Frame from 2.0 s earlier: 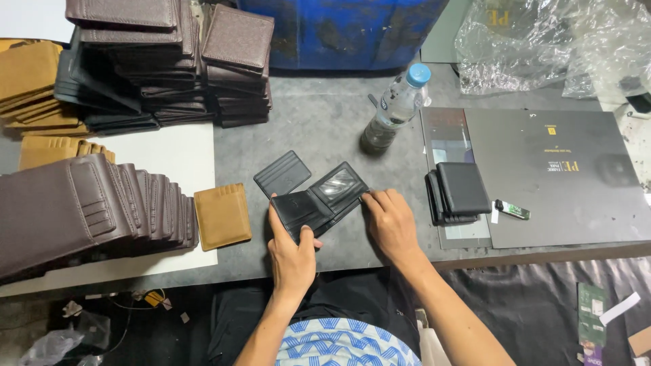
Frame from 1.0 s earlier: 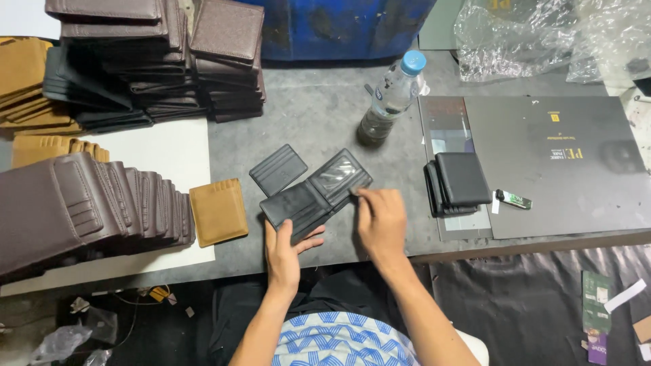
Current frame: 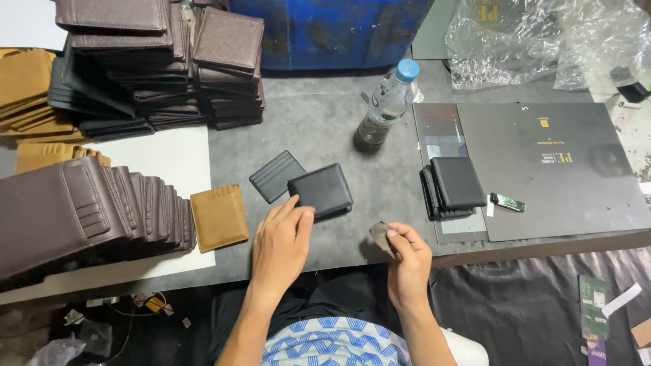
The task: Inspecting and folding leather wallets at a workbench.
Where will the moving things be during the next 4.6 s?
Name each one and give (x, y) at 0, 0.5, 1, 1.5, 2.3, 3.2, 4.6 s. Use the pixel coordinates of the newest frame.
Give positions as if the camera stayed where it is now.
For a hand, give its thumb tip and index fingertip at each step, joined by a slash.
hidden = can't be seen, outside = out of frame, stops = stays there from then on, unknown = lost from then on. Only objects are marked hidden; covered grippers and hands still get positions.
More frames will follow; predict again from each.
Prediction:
black bifold wallet: (321, 192) (325, 200) (337, 230) (314, 227) (317, 221) (314, 241) (311, 240)
small grey-brown rubbing pad: (381, 237) (366, 235) (352, 221) (332, 233) (298, 237) (331, 214) (341, 246)
left hand: (307, 214)/(314, 214) (321, 207)/(303, 182) (332, 210)/(331, 200) (278, 212)/(307, 189) (286, 212)/(314, 197) (280, 215)/(314, 198) (282, 225)/(279, 208)
right hand: (389, 234)/(388, 229) (376, 234)/(372, 232) (355, 217)/(351, 214) (343, 244)/(333, 234) (304, 238)/(296, 231) (338, 213)/(332, 211) (344, 247)/(337, 240)

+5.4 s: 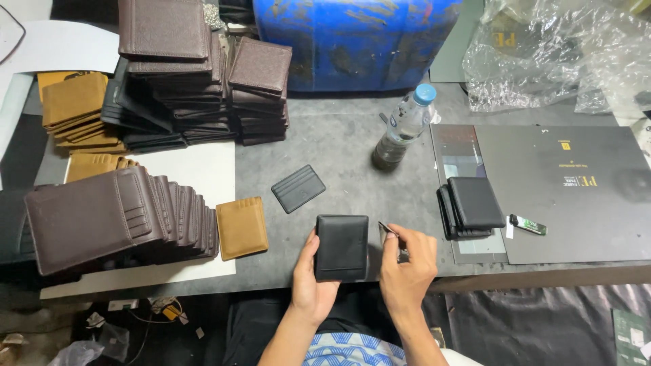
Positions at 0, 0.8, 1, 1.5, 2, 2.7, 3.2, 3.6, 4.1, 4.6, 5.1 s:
black bifold wallet: (342, 247) (290, 257) (269, 261) (268, 258) (281, 234) (328, 266) (315, 249) (309, 247) (307, 251) (292, 246) (292, 247)
black card holder insert: (298, 188) (298, 188) (295, 186) (302, 192) (336, 248) (338, 273) (310, 256) (304, 257) (310, 259) (338, 268) (334, 279)
small grey-brown rubbing pad: (388, 234) (347, 199) (327, 183) (348, 215) (371, 251) (372, 248) (352, 273) (346, 282) (347, 297) (363, 316) (363, 325)
left hand: (317, 238)/(330, 225) (261, 262)/(267, 237) (236, 270)/(261, 228) (229, 249)/(244, 231) (237, 228)/(264, 211) (322, 251)/(335, 234) (318, 249)/(304, 225) (282, 243)/(291, 231) (267, 248)/(294, 227) (249, 239)/(275, 220) (251, 241)/(279, 221)
right hand: (394, 235)/(388, 228) (357, 197)/(348, 197) (334, 180)/(318, 178) (304, 187)/(309, 174) (352, 241)/(355, 245) (342, 261)/(341, 238) (327, 267)/(334, 244) (320, 276)/(321, 253) (322, 286)/(326, 260) (341, 302)/(348, 279) (339, 312)/(344, 289)

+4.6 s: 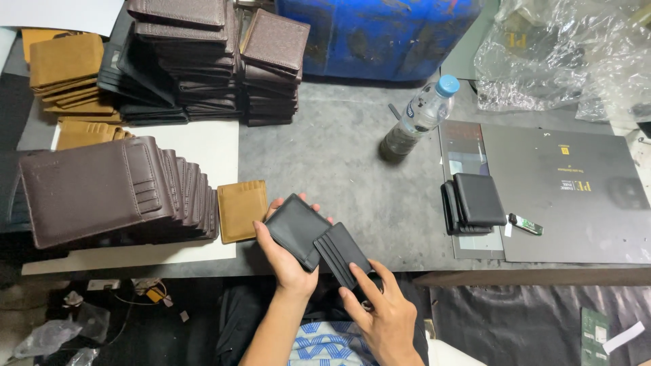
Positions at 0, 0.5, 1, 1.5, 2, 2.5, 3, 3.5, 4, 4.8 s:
black bifold wallet: (298, 231) (299, 231) (301, 231) (321, 238) (327, 245) (331, 250) (320, 242) (311, 240) (294, 243) (238, 283)
black card holder insert: (342, 255) (337, 266) (333, 267) (335, 274) (335, 274) (341, 279) (333, 272) (322, 268) (303, 271) (255, 300)
small grey-brown rubbing pad: (366, 304) (366, 313) (361, 312) (362, 297) (369, 275) (360, 289) hidden hidden hidden hidden
left hand: (255, 221)/(282, 204) (258, 223)/(287, 204) (258, 216)/(291, 205) (283, 218)/(317, 209) (292, 223)/(323, 216) (295, 227)/(327, 219) (282, 229)/(310, 210) (281, 253)/(274, 229) (269, 259)/(265, 224) (193, 289)/(202, 288)
right hand: (344, 289)/(352, 267) (342, 299)/(348, 276) (337, 298)/(344, 275) (329, 295)/(351, 256) (344, 273)/(360, 249) (326, 288)/(361, 247) (338, 263)/(337, 273) (326, 261)/(329, 269) (313, 264)/(311, 268) (272, 279)/(269, 278)

